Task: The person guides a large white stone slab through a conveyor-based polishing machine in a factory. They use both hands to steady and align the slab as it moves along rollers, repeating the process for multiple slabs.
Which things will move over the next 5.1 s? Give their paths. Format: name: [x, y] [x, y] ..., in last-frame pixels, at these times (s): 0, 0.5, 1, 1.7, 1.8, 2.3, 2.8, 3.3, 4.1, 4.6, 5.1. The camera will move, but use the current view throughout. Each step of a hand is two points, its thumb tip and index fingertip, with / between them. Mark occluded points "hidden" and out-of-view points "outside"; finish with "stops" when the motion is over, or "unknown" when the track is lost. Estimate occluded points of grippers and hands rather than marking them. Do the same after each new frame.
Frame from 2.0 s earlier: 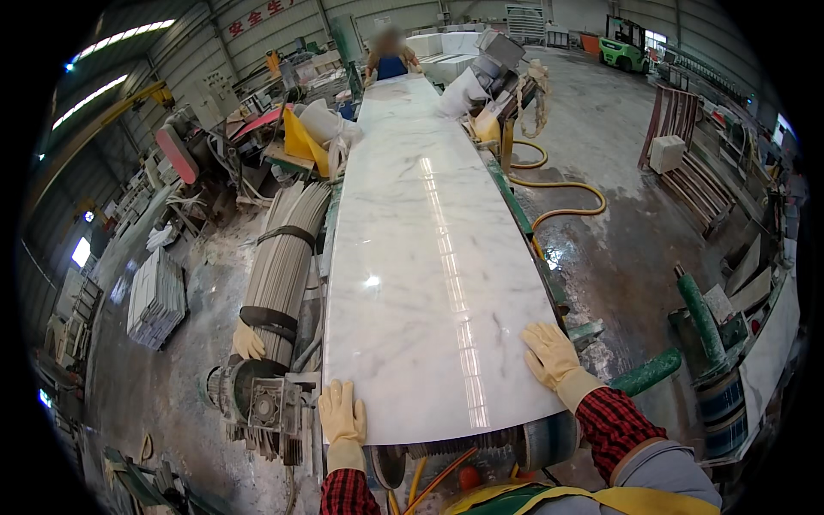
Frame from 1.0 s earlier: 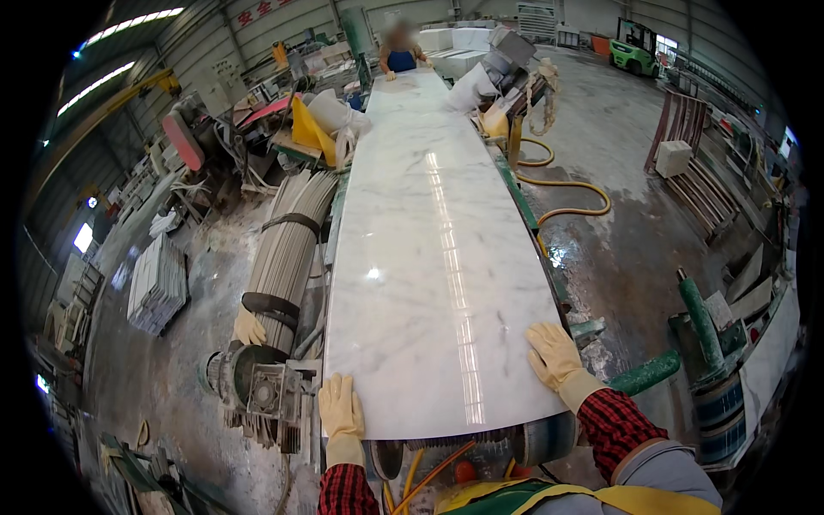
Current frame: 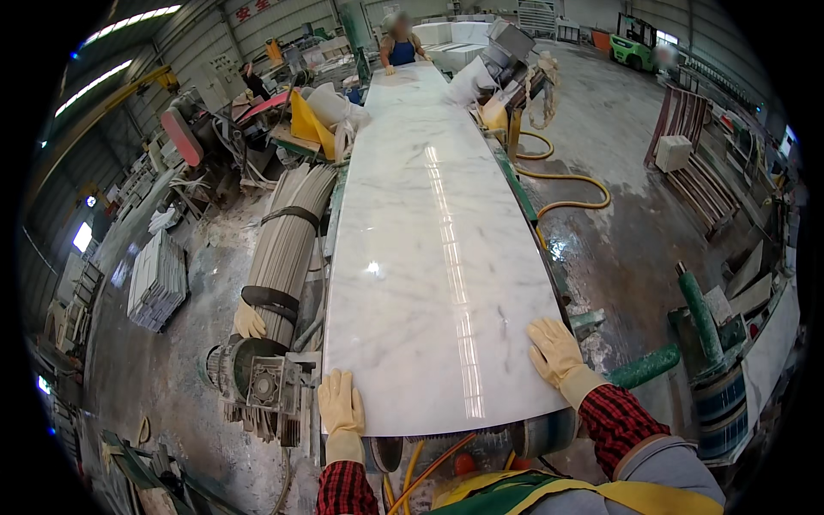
white marble slab: [443, 367] [443, 368] [441, 370] [470, 352] [472, 350] [474, 350] [476, 352] [476, 354] [477, 356] [454, 373] [439, 381]
left hand: [355, 392]/[347, 374] [356, 394]/[349, 375] [354, 398]/[347, 378] [350, 393]/[344, 378] [349, 393]/[343, 378] [348, 396]/[342, 380] [345, 399]/[338, 382] [350, 406]/[340, 388] [350, 407]/[343, 389] [351, 409]/[342, 392] [350, 417]/[342, 400]
right hand: [533, 350]/[533, 329] [534, 352]/[533, 332] [533, 355]/[532, 335] [527, 359]/[527, 338] [523, 358]/[524, 338] [520, 360]/[521, 339] [521, 363]/[522, 340] [526, 361]/[521, 343] [529, 364]/[524, 346] [538, 367]/[532, 354] [542, 373]/[538, 359]

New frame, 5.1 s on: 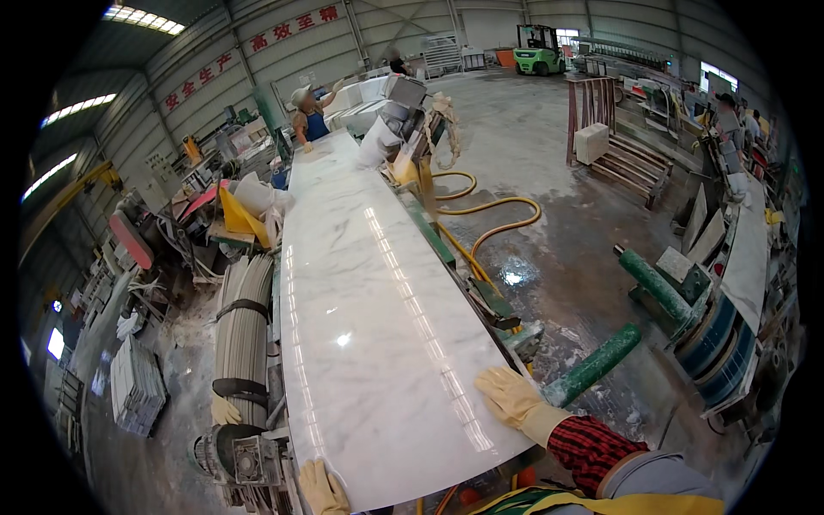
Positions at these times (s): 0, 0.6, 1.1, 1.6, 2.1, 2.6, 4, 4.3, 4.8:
white marble slab: [397, 429] [398, 430] [398, 432] [451, 406] [451, 425] [454, 429] [566, 349] [675, 335] [694, 388]
left hand: [332, 478]/[320, 464] [332, 481]/[320, 468] [331, 480]/[319, 466] [336, 474]/[322, 461] [340, 480]/[329, 472] [348, 481]/[332, 465] [425, 378]/[409, 385] [606, 352]/[590, 365] [659, 383]/[638, 395]
right hand: [489, 397]/[481, 386] [492, 399]/[484, 388] [492, 403]/[484, 392] [496, 428]/[492, 410] [492, 481]/[496, 486] [454, 477]/[461, 471] [586, 405]/[583, 393] [710, 345]/[704, 344] [722, 389]/[721, 387]

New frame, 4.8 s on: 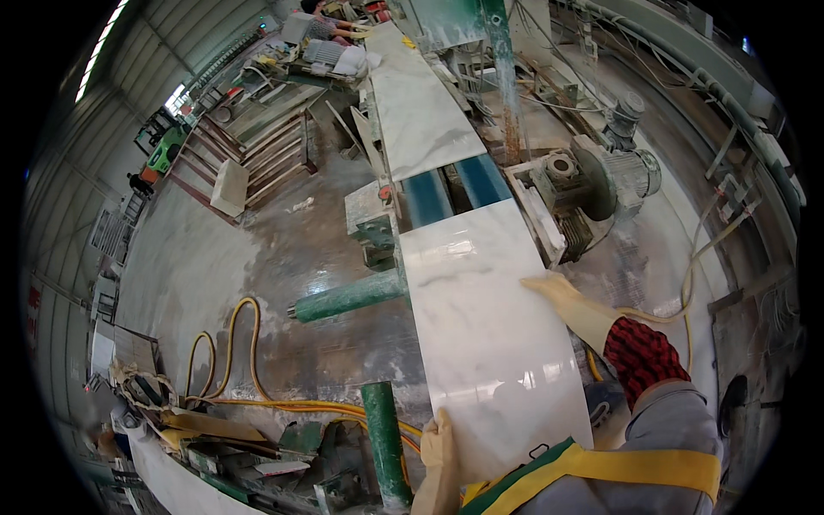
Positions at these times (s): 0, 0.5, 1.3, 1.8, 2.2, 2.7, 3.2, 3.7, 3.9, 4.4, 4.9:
white marble slab: [492, 337] [484, 326] [467, 250] [463, 226] [457, 213] [468, 235] [453, 252] [461, 237] [459, 233] [426, 268] [426, 268]
white marble slab with grey veins: [206, 502] [206, 502] [206, 502] [206, 502] [206, 502] [206, 502] [206, 502] [206, 502] outside outside outside
left hand: [444, 408]/[446, 419] [444, 373]/[448, 380] [436, 339]/[439, 337] [440, 330]/[444, 332] [441, 327]/[440, 327] [435, 354]/[457, 353] [440, 339]/[462, 329] [358, 422]/[350, 416] outside outside outside
right hand: [527, 283]/[525, 274] [562, 328]/[551, 334] [542, 309]/[542, 309] [541, 298]/[543, 302] [537, 297]/[541, 298] [546, 279]/[545, 291] [502, 341]/[476, 307] [489, 303]/[465, 285] [491, 300]/[468, 280] [454, 358]/[446, 332] [494, 378]/[498, 372]

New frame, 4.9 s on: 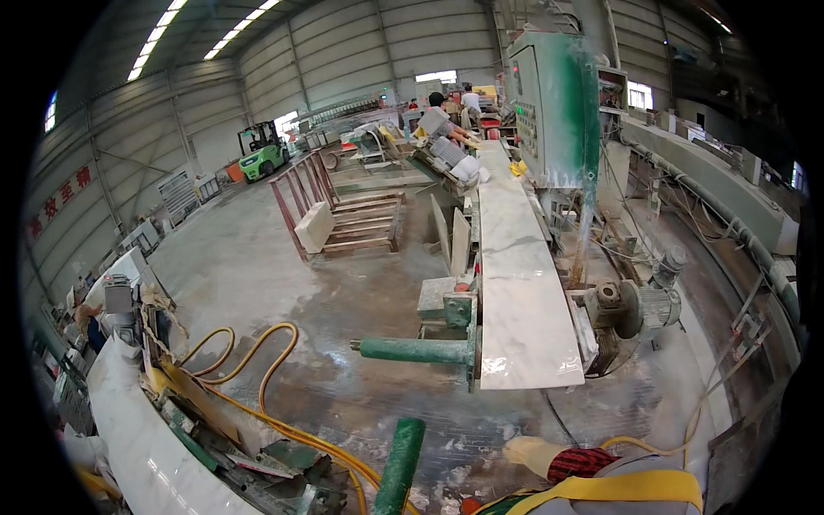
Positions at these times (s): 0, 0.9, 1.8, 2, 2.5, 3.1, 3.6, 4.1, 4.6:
white marble slab with grey veins: [174, 492] outside hidden hidden hidden hidden hidden hidden hidden
right hand: [507, 455]/[510, 454] [450, 505]/[446, 501] outside outside outside outside outside outside/[251, 508] outside

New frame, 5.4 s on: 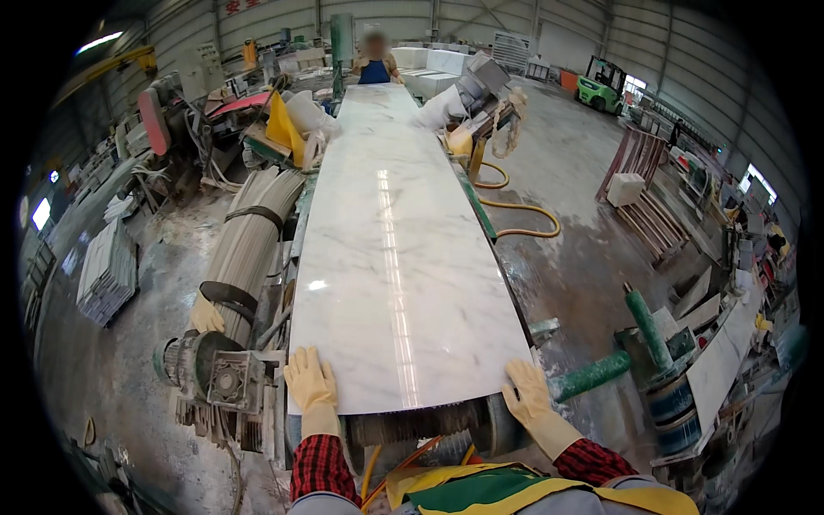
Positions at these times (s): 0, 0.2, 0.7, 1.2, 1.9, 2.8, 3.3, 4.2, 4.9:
white marble slab with grey veins: [402, 342] [404, 343] [404, 342] [407, 344] [406, 350] [405, 354] stops
left hand: [325, 364]/[312, 350] [324, 366]/[310, 352] [325, 363]/[311, 343] [321, 358]/[310, 338] [321, 359]/[311, 341] [315, 353]/[306, 335] [312, 360]/[304, 342] [317, 390]/[305, 371] [327, 376]/[318, 358]
right hand: [505, 389]/[509, 367] [503, 378]/[508, 358] [483, 338]/[483, 312] [482, 330]/[484, 308] [485, 333]/[485, 312] [485, 332]/[484, 313] [489, 348]/[494, 328] [507, 392]/[510, 376] [514, 411]/[516, 398]

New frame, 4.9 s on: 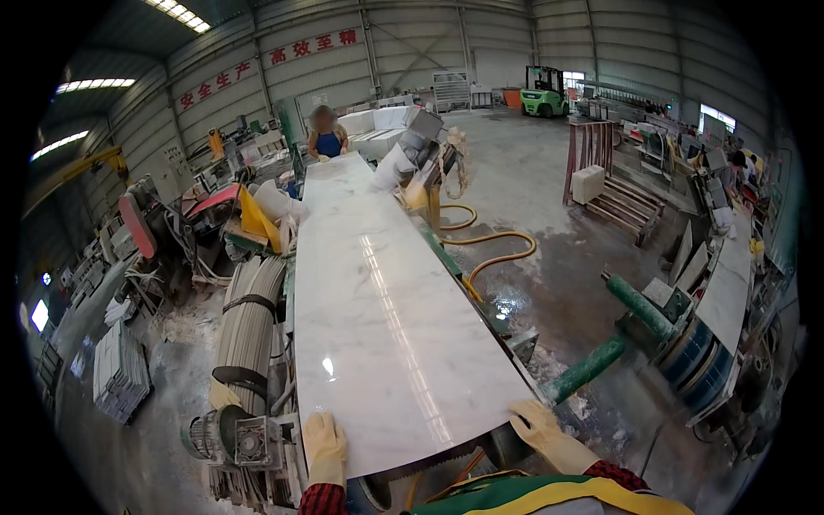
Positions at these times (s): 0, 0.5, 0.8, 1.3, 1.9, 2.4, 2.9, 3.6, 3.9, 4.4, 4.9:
white marble slab with grey veins: [406, 397] [408, 394] [411, 396] [412, 399] [409, 402] [409, 408] [414, 405] [412, 408] stops
left hand: [339, 428]/[328, 414] [370, 406]/[361, 389] [375, 408]/[364, 389] [374, 407]/[362, 389] [374, 410]/[363, 394] [372, 413]/[363, 395] [357, 393]/[351, 385] [381, 416]/[375, 402] [379, 418]/[373, 404] stops
right hand: [514, 419]/[513, 408] [471, 448]/[466, 461] [465, 443]/[460, 453] [462, 448]/[462, 450] [460, 449]/[461, 454] [458, 454]/[456, 461] [466, 450]/[462, 465] [479, 451]/[474, 469] [481, 452]/[473, 460] [486, 458]/[467, 470] [478, 459]/[471, 476]

